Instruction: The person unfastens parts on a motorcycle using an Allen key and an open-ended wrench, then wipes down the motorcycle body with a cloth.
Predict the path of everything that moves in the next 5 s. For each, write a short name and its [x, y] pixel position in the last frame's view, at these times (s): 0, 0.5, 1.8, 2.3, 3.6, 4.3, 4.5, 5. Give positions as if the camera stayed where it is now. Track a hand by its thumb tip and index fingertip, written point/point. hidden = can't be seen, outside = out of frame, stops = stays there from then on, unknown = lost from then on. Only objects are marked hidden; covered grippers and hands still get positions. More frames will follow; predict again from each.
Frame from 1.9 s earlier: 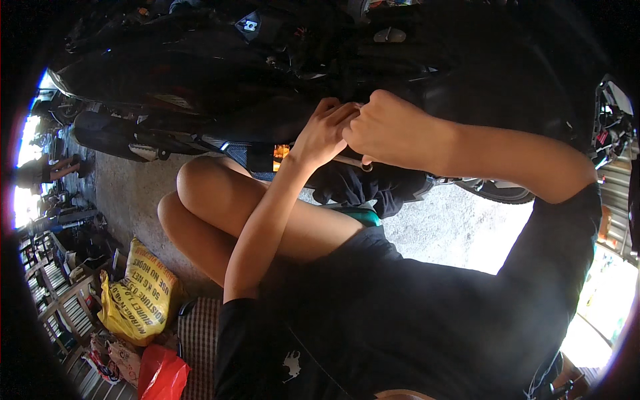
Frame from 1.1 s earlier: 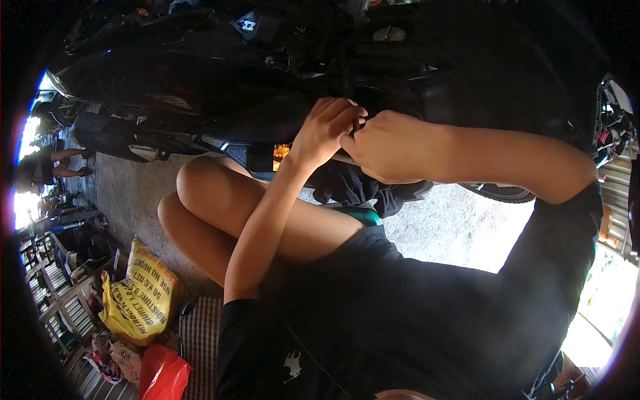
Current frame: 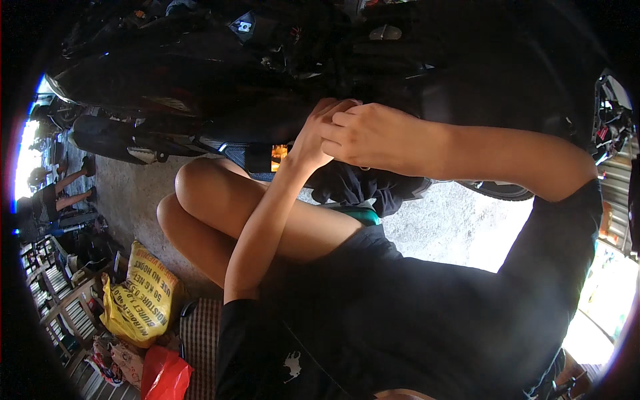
silver L-shaped Allen key: hidden hidden hidden hidden [365, 153] [370, 180] hidden hidden
left hand: [354, 133]/[360, 111] [354, 130]/[362, 111] [346, 125]/[349, 114] [349, 133]/[354, 116] [349, 125]/[355, 111] [351, 128]/[363, 118] [350, 130]/[361, 118] [362, 151]/[371, 122]
right hand: [355, 144]/[343, 139] [356, 147]/[359, 135] [363, 137]/[359, 131] [361, 138]/[362, 135] [367, 137]/[370, 131] [384, 170]/[392, 156] [369, 164]/[373, 152] [378, 167]/[368, 167]

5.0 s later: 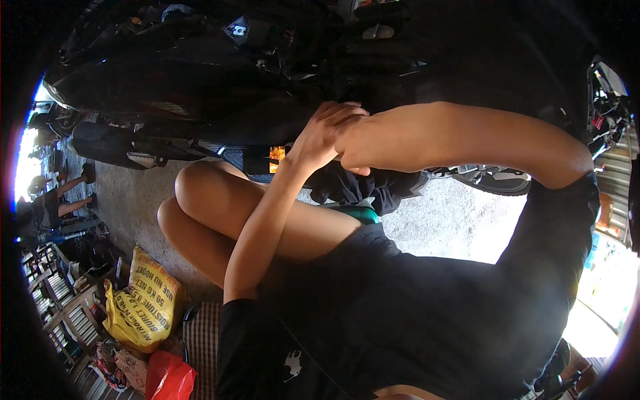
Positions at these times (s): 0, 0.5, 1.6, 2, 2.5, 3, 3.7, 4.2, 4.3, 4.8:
silver L-shaped Allen key: hidden hidden hidden [327, 145] [336, 133] [335, 132] [333, 131] [324, 118] stops
left hand: [359, 150]/[366, 121] [345, 123]/[346, 106] [338, 115]/[340, 99] [338, 125]/[346, 111] [340, 127]/[345, 116] [336, 115]/[339, 100] [339, 121]/[340, 109] [340, 114]/[332, 98] [335, 116]/[331, 104] [344, 121]/[344, 105]
right hand: [374, 165]/[365, 165] [343, 146]/[338, 137] [334, 134]/[319, 116] [347, 144]/[347, 132] [350, 137]/[333, 120] [343, 126]/[329, 116] [332, 139]/[319, 116] [333, 133]/[352, 118] [328, 133]/[333, 117] [338, 139]/[322, 138]

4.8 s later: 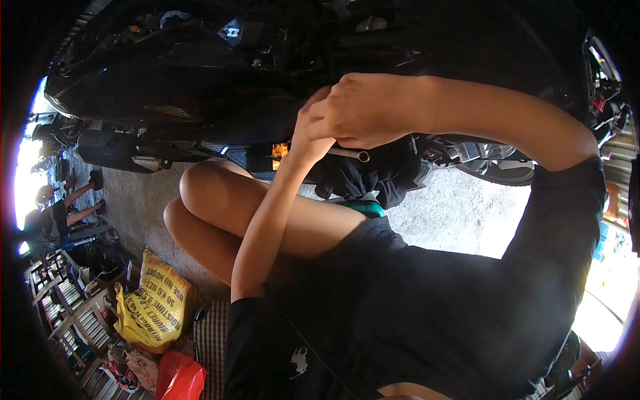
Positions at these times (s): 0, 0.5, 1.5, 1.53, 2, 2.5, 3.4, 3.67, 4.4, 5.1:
silver L-shaped Allen key: [321, 116] [317, 113] [348, 110] [347, 109] [364, 101] [396, 85] [197, 160] [144, 94] [159, 243] [315, 144]
left hand: [344, 115]/[343, 99] [337, 109]/[331, 100] [531, 358]/[532, 337] [531, 356]/[529, 337] [404, 201]/[404, 187] [384, 101]/[391, 77] [193, 169]/[201, 164] [142, 105]/[161, 99] [152, 256]/[162, 247] [286, 133]/[295, 140]
right hand: [337, 133]/[322, 132] [328, 105]/[306, 101] [349, 123]/[356, 107] [350, 123]/[357, 107] [354, 116]/[375, 103] [358, 134]/[371, 71] outside outside [316, 193]/[307, 165] [359, 154]/[357, 136]

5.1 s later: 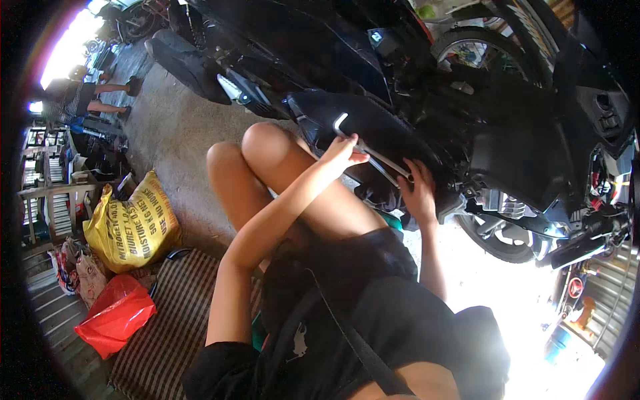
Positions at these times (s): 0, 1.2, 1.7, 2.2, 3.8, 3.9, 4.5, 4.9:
silver L-shaped Allen key: [372, 152] [353, 161] [358, 154] [373, 161] hidden hidden hidden hidden
silver combination wrench: [380, 169] [377, 159] [382, 161] [402, 177] [405, 175] [407, 175] [422, 178] [433, 185]
black cloth: [400, 192] [404, 197] [447, 233] [536, 274] [520, 236] [511, 245] [534, 228] [543, 236]
left hand: [355, 132]/[357, 141] [324, 130]/[328, 138] [328, 130]/[336, 135] [363, 134]/[360, 135] [360, 144]/[362, 145] [361, 144]/[364, 145] [371, 147]/[374, 150] [376, 150]/[380, 153]
right hand: [404, 176]/[408, 162] [386, 193]/[403, 164] [447, 255]/[475, 230] [529, 288]/[540, 298] [505, 229]/[525, 234] [492, 235]/[510, 236] [553, 230]/[553, 217] [569, 250]/[572, 237]

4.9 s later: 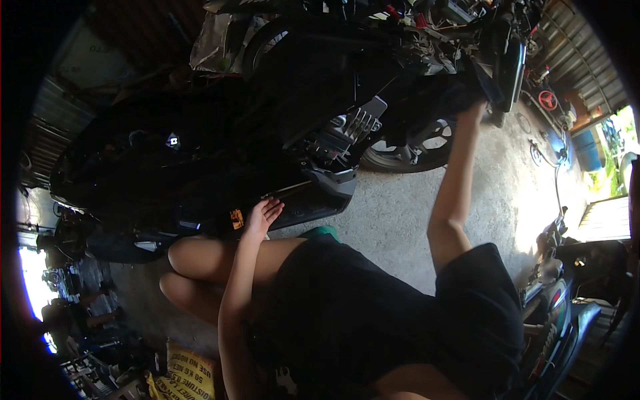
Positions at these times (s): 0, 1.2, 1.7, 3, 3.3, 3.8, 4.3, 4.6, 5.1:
black cloth: [440, 102] [366, 95] [335, 125] [376, 96] [339, 98] [346, 106] [322, 124] [281, 163] [365, 86]
left hand: [264, 200]/[270, 199] [274, 173]/[270, 159] [306, 175]/[272, 126] [354, 121]/[349, 85] [341, 137]/[307, 97] [346, 132]/[323, 76] [319, 143]/[305, 105] [276, 178]/[261, 153] [320, 102]/[322, 77]
right hand: [477, 80]/[469, 70] [346, 116]/[361, 61] [297, 169]/[277, 127] [394, 132]/[409, 94] [355, 127]/[369, 81] [345, 128]/[367, 87] [324, 148]/[334, 107] [277, 186]/[278, 156] [366, 109]/[379, 76]

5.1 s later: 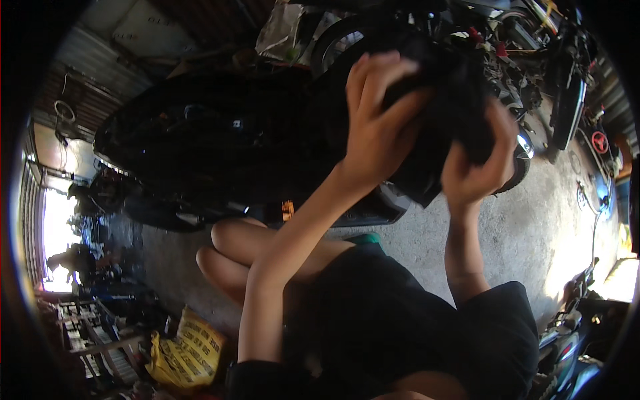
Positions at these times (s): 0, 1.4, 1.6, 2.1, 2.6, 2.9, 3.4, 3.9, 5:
black cloth: [452, 110] [428, 93] [407, 101] [381, 118] [439, 97] [371, 120] [411, 120] [420, 128] [394, 213]
left hand: [406, 115]/[412, 92] [405, 98]/[407, 77] [388, 102]/[389, 83] [367, 124]/[372, 97] [436, 115]/[412, 86] [379, 137]/[351, 105] [408, 143]/[397, 100] [410, 150]/[397, 113] [381, 225]/[379, 215]
right hand: [449, 132]/[468, 103] [426, 94]/[444, 73] [407, 98]/[421, 75] [391, 133]/[401, 105] [444, 107]/[455, 81] [379, 131]/[387, 103] [431, 142]/[431, 113] [431, 145]/[439, 122] [399, 224]/[397, 212]

